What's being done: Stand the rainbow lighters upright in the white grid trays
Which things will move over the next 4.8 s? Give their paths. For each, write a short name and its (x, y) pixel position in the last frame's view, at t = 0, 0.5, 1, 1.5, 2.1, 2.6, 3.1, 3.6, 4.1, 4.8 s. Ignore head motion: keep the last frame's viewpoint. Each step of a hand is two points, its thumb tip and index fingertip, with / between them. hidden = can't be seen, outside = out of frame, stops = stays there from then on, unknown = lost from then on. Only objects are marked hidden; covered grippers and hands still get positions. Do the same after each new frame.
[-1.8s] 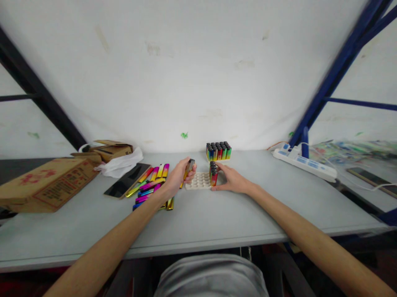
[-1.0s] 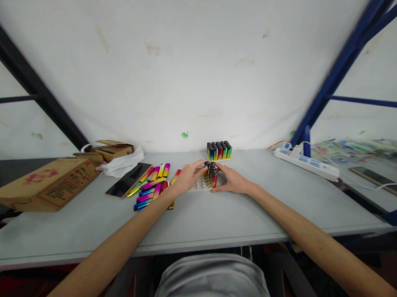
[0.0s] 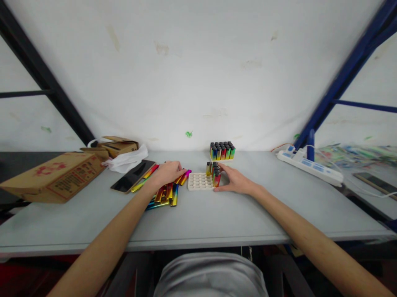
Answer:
red and gold lighter: (179, 177) (184, 162) (189, 165) (191, 167) (206, 169) stops
magenta and gold lighter: (171, 168) (171, 168) (171, 168) (171, 168) (171, 168) (171, 168) (172, 169) (183, 157) (191, 165) (196, 169)
left hand: (187, 170)/(181, 174) (189, 154)/(187, 157) (193, 157)/(192, 168) (195, 158)/(197, 167) (210, 170)/(211, 169) (212, 172)/(216, 161) (174, 162)/(170, 164) (191, 158)/(188, 162) (194, 157)/(193, 169) (200, 159)/(201, 169)

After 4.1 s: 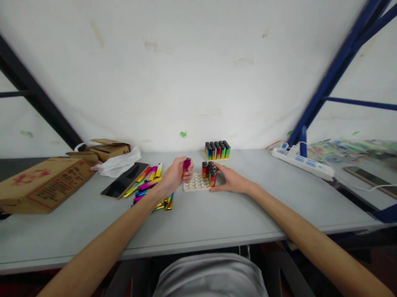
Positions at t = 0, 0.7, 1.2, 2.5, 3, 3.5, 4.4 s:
magenta and gold lighter: (185, 167) (190, 170) (189, 167) (204, 174) stops
silver and gold lighter: (159, 171) (159, 171) (159, 171) (159, 171) (166, 165) (187, 164) (192, 170)
left hand: (188, 158)/(188, 170) (195, 159)/(196, 170) (192, 159)/(193, 170) (199, 170)/(199, 161) (171, 168)/(167, 164) (194, 158)/(193, 160) (196, 161)/(197, 167)

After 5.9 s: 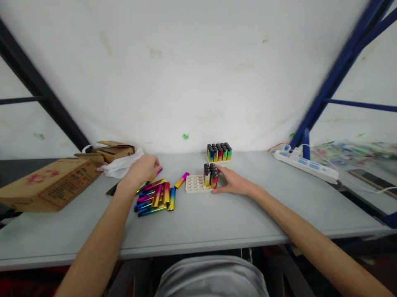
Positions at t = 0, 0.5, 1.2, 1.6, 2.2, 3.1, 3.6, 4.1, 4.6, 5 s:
red and gold lighter: (149, 174) (151, 173) (176, 161) (187, 169) (192, 172) (206, 177) (208, 182) stops
magenta and gold lighter: (156, 174) (156, 174) (156, 174) (156, 174) (156, 174) (156, 174) (170, 170) (178, 163) (183, 166) (187, 165)
left hand: (160, 170)/(158, 171) (153, 175)/(151, 176) (185, 155)/(183, 159) (190, 160)/(188, 174) (195, 164)/(196, 171) (208, 185)/(209, 172) (176, 173)/(171, 170) (181, 154)/(184, 165) (188, 161)/(186, 170) (193, 162)/(195, 164)

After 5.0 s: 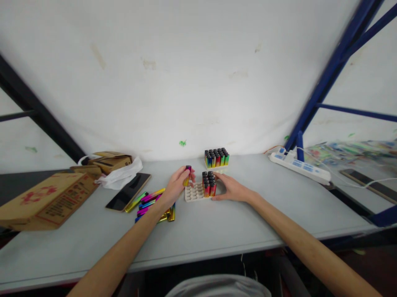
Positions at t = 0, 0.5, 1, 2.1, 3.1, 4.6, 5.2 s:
magenta and gold lighter: (187, 176) (198, 179) (198, 180) (199, 180) (199, 180) (199, 180) hidden
magenta and gold lighter: hidden hidden hidden (183, 175) (190, 178) (199, 182) (199, 182)
left hand: (192, 170)/(194, 172) (201, 178)/(202, 178) (199, 180)/(199, 180) (186, 167)/(189, 170) (194, 173)/(195, 177) (201, 182)/(202, 180) (164, 189)/(161, 187)

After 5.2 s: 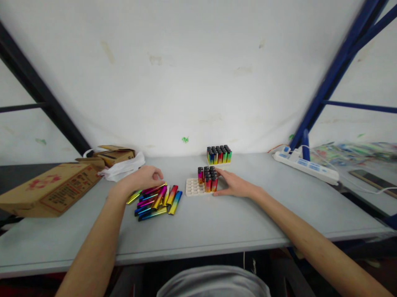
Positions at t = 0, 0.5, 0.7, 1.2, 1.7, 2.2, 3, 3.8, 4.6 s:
magenta and gold lighter: (154, 188) (161, 166) (167, 162) (187, 172) (187, 171) (188, 175) (200, 180) stops
left hand: (165, 183)/(162, 181) (168, 168)/(167, 167) (176, 162)/(175, 157) (197, 171)/(194, 176) (190, 161)/(194, 174) (192, 168)/(191, 178) (201, 179)/(203, 176) (194, 179)/(187, 179) unknown

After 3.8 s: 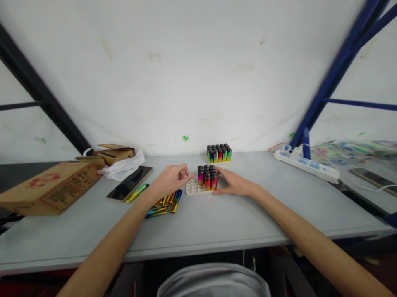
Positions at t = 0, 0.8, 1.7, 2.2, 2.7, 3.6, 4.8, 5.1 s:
blue and gold lighter: (176, 201) hidden (185, 173) (189, 173) (201, 179) stops
red and gold lighter: (171, 197) (171, 197) (171, 197) (171, 197) (171, 197) (171, 197) (182, 172) (183, 174)

